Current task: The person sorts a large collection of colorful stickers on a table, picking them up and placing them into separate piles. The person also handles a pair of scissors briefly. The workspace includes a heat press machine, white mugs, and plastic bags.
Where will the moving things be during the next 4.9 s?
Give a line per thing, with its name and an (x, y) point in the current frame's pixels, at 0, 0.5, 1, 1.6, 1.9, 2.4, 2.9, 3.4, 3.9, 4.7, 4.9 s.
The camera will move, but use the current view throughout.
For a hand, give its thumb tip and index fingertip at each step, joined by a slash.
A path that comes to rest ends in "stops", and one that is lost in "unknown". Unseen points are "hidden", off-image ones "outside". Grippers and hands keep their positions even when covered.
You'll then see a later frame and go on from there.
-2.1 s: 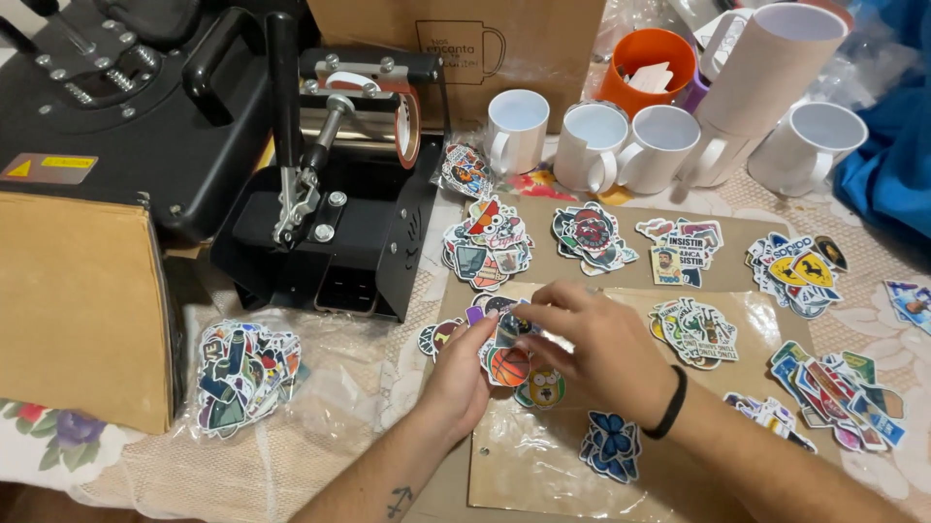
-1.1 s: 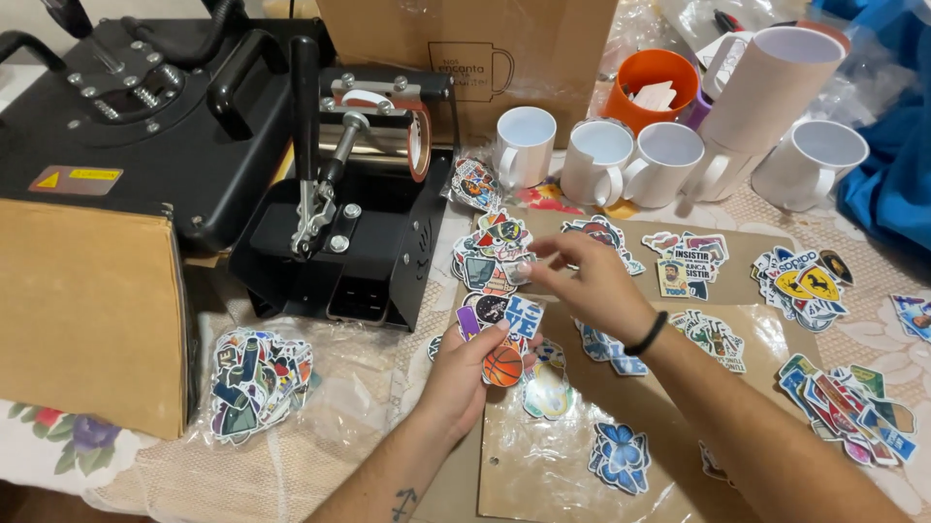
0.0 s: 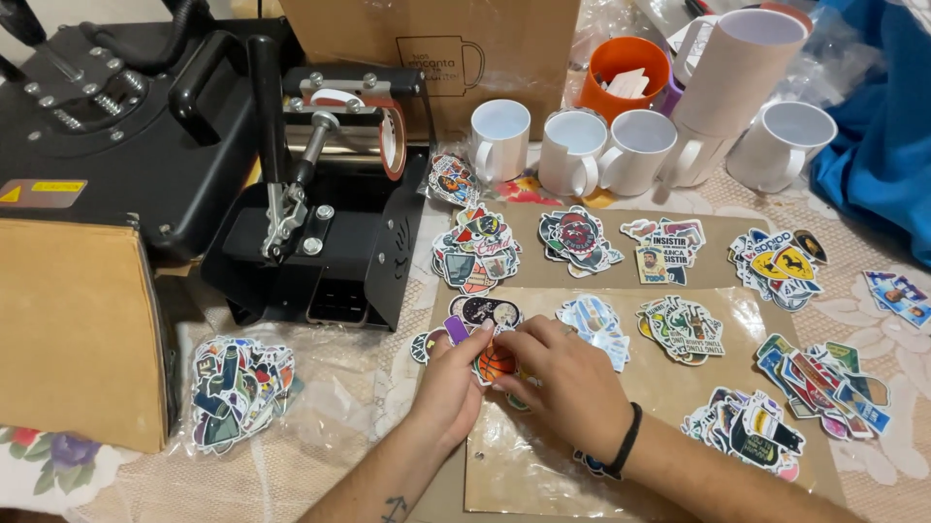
orange basketball sticker: (495, 362) (496, 357) (506, 346) (483, 248) stops
round red and black claw sticker: (579, 232) (579, 232) (579, 232) (579, 232) (579, 232) (584, 234) (530, 246) (519, 297) (477, 228) stops
orange and green team stickers: hidden hidden (490, 359) (487, 358) (495, 364) (491, 364) (490, 364) (486, 354) (486, 360) (488, 357) (505, 346)
left hand: (488, 324)/(476, 329) (485, 324)/(474, 319) (490, 325)/(476, 325) (479, 323)/(483, 305) (490, 329)/(486, 316) (487, 328)/(488, 310) (487, 324)/(488, 309) (492, 318)/(493, 314) (477, 313)/(492, 323) (482, 320)/(481, 309) (485, 323)/(487, 307)
right hand: (497, 379)/(500, 350) (501, 375)/(503, 355) (512, 364)/(508, 359) (504, 229)/(511, 202) (597, 231)/(600, 218) (582, 256)/(584, 219) (540, 235)/(541, 236) (540, 286)/(534, 286) (492, 236)/(502, 212) (497, 377)/(494, 349) (503, 360)/(507, 343)

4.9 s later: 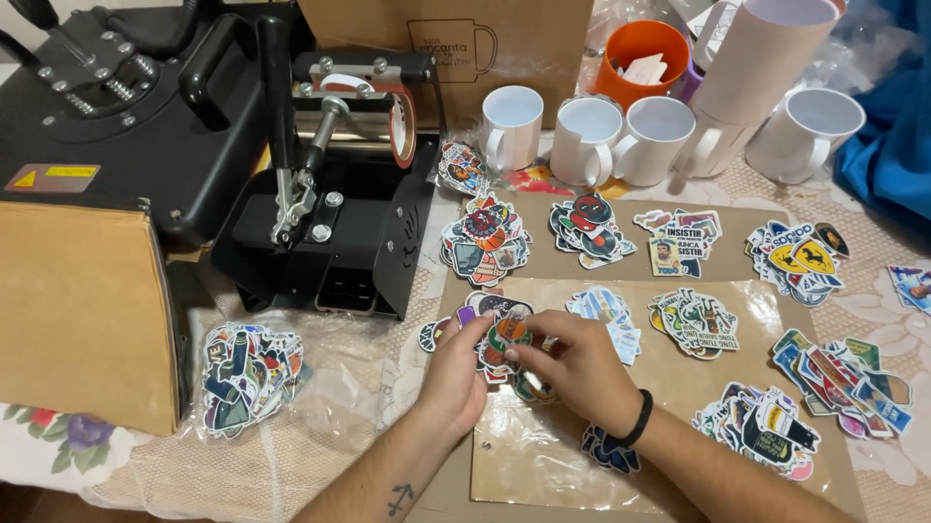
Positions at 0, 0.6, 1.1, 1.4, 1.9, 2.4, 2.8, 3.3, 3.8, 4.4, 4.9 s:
handheld stack of stickers: (490, 340) (494, 328) (483, 320) (485, 323) (487, 324) (493, 326) (492, 327) (491, 328) (495, 333) (515, 353) (511, 351)
orange and green team stickers: (509, 337) (549, 285) (506, 224) stops
black oval sticker: (505, 308) (503, 288) (489, 287) (491, 290) (492, 290) (495, 290) (494, 291) (493, 290) (495, 295) (561, 310) (558, 318)
red basketball team logo sticker: hidden (498, 338) (488, 334) (489, 335) (489, 337) (492, 332) (491, 332) (490, 333) (493, 338) (517, 364) (514, 359)
purple strip sticker: (467, 315) (468, 309) (456, 307) (457, 309) (460, 309) (462, 305) (461, 305) (460, 305) (470, 305) (503, 315) (500, 311)
left hand: (489, 314)/(492, 298) (506, 319)/(502, 295) (492, 321)/(489, 299) (496, 309)/(491, 291) (495, 316)/(494, 295) (485, 305)/(490, 296) (476, 298)/(490, 297) (476, 299)/(489, 299) (483, 298)/(504, 297) (536, 345)/(537, 324) (528, 316)/(532, 327)
right hand: (507, 351)/(511, 334) (555, 297)/(553, 299) (515, 228)/(514, 214) (506, 226)/(511, 218) (499, 214)/(506, 209) (507, 224)/(510, 203) (503, 241)/(491, 216) (500, 242)/(496, 224) (501, 285)/(492, 266) (574, 318)/(573, 313) (573, 325)/(567, 310)

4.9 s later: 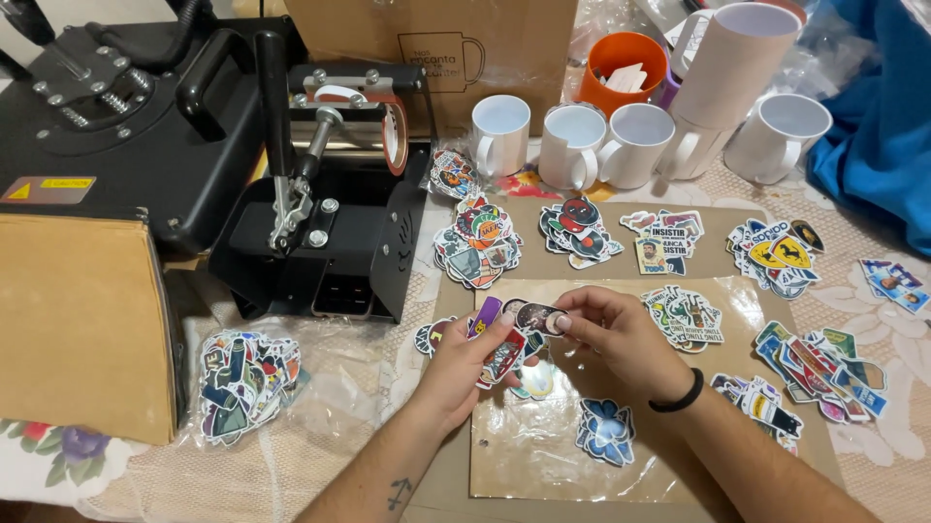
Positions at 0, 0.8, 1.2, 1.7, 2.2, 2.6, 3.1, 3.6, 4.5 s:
handheld stack of stickers: (499, 350) (499, 350) (500, 350) (502, 348) (503, 345) (505, 349) (501, 332) (489, 323) (492, 317)
black oval sticker: (544, 318) (564, 291) (550, 300) (591, 233) stops
black oval sticker: (522, 312) (530, 314) (527, 305) (584, 243) stops
red basketball team logo sticker: (502, 357) (502, 356) (503, 356) (502, 351) (505, 348) (507, 357) (501, 229) (478, 230) (478, 230)
dark blue team logo sticker: hidden hidden hidden hidden hidden hidden (504, 331) (504, 319) (506, 312)
purple strip sticker: (487, 312) (487, 312) (486, 312) (489, 305) (492, 305) (507, 316) (494, 307) (484, 309) (484, 303)
left hand: (514, 316)/(519, 327) (514, 314)/(516, 327) (511, 318)/(515, 329) (501, 318)/(524, 314) (509, 336)/(517, 305) (503, 324)/(507, 308) (500, 355)/(502, 306) (508, 331)/(497, 298) (509, 335)/(498, 294)
right hand: (559, 324)/(552, 311) (577, 298)/(574, 300) (563, 303)/(559, 303) (601, 222)/(605, 208) (522, 365)/(516, 314) (526, 353)/(545, 347) (523, 239)/(534, 226) (523, 328)/(528, 296) (523, 330)/(510, 294)

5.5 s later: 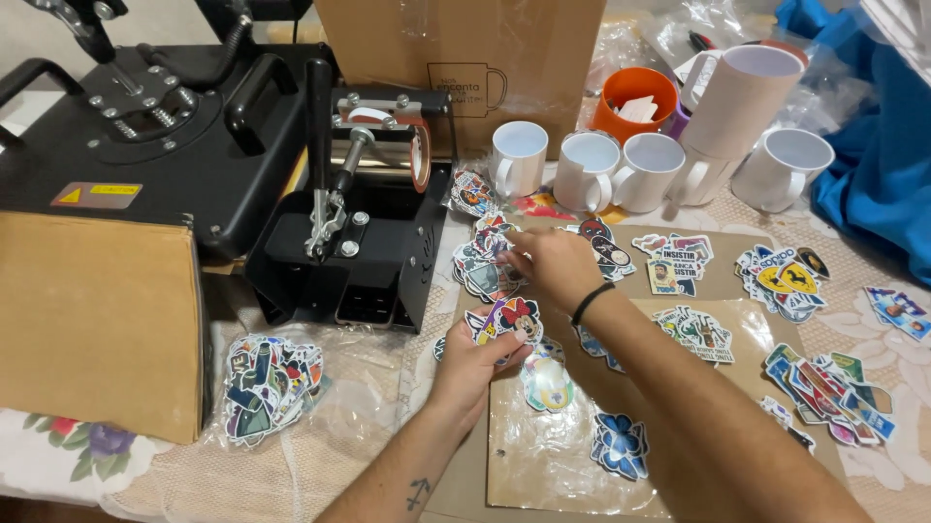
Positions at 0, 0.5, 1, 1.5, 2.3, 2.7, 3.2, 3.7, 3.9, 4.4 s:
Minnie Mouse sticker: (519, 320) (527, 300) (527, 284) (496, 233) stops
orange team logo sticker: hidden hidden (494, 311) (492, 304) (487, 288) (487, 278) (490, 279) (515, 290) (520, 275) (535, 232)
red basketball team logo sticker: hidden hidden hidden hidden hidden (492, 300) (496, 300) (504, 311) (509, 311) (506, 294)
left hand: (524, 334)/(508, 309) (515, 319)/(506, 307) (505, 319)/(504, 309) (500, 313)/(496, 310) (494, 309)/(495, 303) (494, 308)/(490, 303) (501, 310)/(499, 305) (520, 325)/(520, 323) (524, 331)/(523, 335) (509, 315)/(509, 320)
right hand: (509, 247)/(509, 240) (528, 295)/(525, 281) (531, 279)/(522, 264) (501, 238)/(500, 217) (496, 282)/(492, 281) (495, 266)/(491, 270) (495, 282)/(487, 271) (523, 314)/(523, 286) (523, 310)/(541, 293) (548, 244)/(545, 242)

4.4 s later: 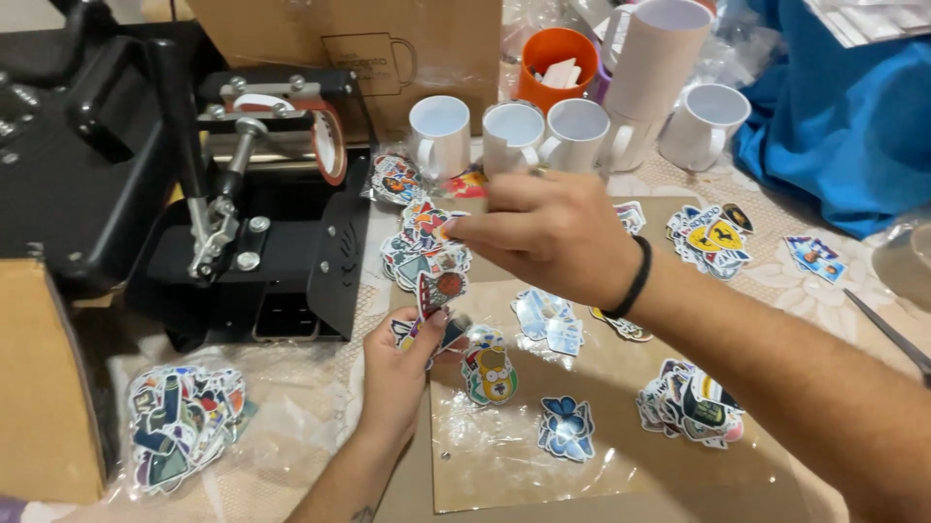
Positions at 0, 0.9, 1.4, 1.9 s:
orange team logo sticker: (448, 228) (457, 191) (428, 225) (424, 228)
red basketball team logo sticker: (441, 289) (428, 225) hidden hidden
left hand: (443, 314)/(444, 318) (435, 308)/(449, 308) (454, 335)/(449, 297) (431, 306)/(440, 296)
right hand: (464, 240)/(460, 238) (453, 214)/(457, 181) (435, 236)/(427, 226) (447, 295)/(447, 293)

